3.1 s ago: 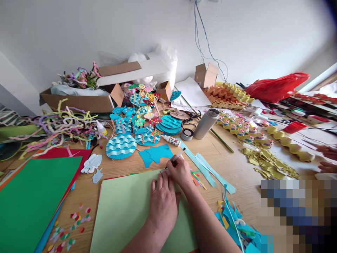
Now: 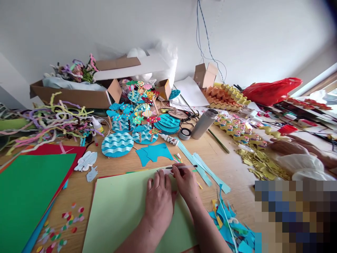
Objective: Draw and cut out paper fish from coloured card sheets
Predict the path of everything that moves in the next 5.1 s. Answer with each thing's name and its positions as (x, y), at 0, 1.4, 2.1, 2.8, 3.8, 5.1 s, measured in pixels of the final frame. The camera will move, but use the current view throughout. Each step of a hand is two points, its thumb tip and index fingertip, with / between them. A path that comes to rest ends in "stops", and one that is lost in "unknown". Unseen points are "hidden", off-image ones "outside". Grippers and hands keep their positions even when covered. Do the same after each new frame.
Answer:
black and white pen: (182, 167) (184, 164) (180, 164) (183, 163) (184, 166) (179, 160)

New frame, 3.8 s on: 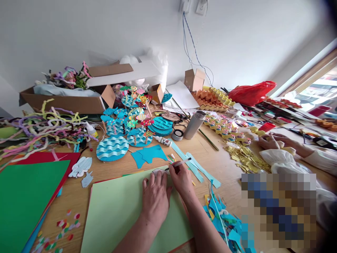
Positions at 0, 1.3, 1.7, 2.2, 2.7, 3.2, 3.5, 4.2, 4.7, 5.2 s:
black and white pen: (177, 165) (173, 160) (174, 160) (175, 160) stops
right hand: (171, 166)/(171, 170) (170, 162)/(170, 164) (170, 162)/(170, 164) (172, 161)/(171, 163) stops

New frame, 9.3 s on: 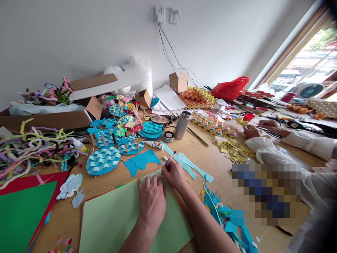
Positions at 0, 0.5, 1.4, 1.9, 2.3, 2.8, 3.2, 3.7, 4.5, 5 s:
black and white pen: (168, 162) (168, 163) (168, 164) (168, 165) (169, 164) (169, 164) (170, 164) (171, 163) (166, 171) (162, 173)
left hand: (162, 186)/(162, 180) (162, 186)/(162, 180) (162, 186)/(162, 179) (162, 187)/(163, 179) (162, 186)/(163, 179) (162, 187)/(163, 179) (162, 187)/(163, 179) (152, 186)/(158, 170) (144, 186)/(154, 171) (142, 186)/(154, 173)
right hand: (165, 168)/(166, 170) (166, 168)/(167, 171) (167, 170)/(168, 172) (168, 170)/(169, 172) (168, 170)/(169, 173) (168, 171)/(171, 173) (168, 171)/(171, 173) (168, 169)/(170, 171) (161, 176)/(162, 178) (156, 177)/(158, 179)

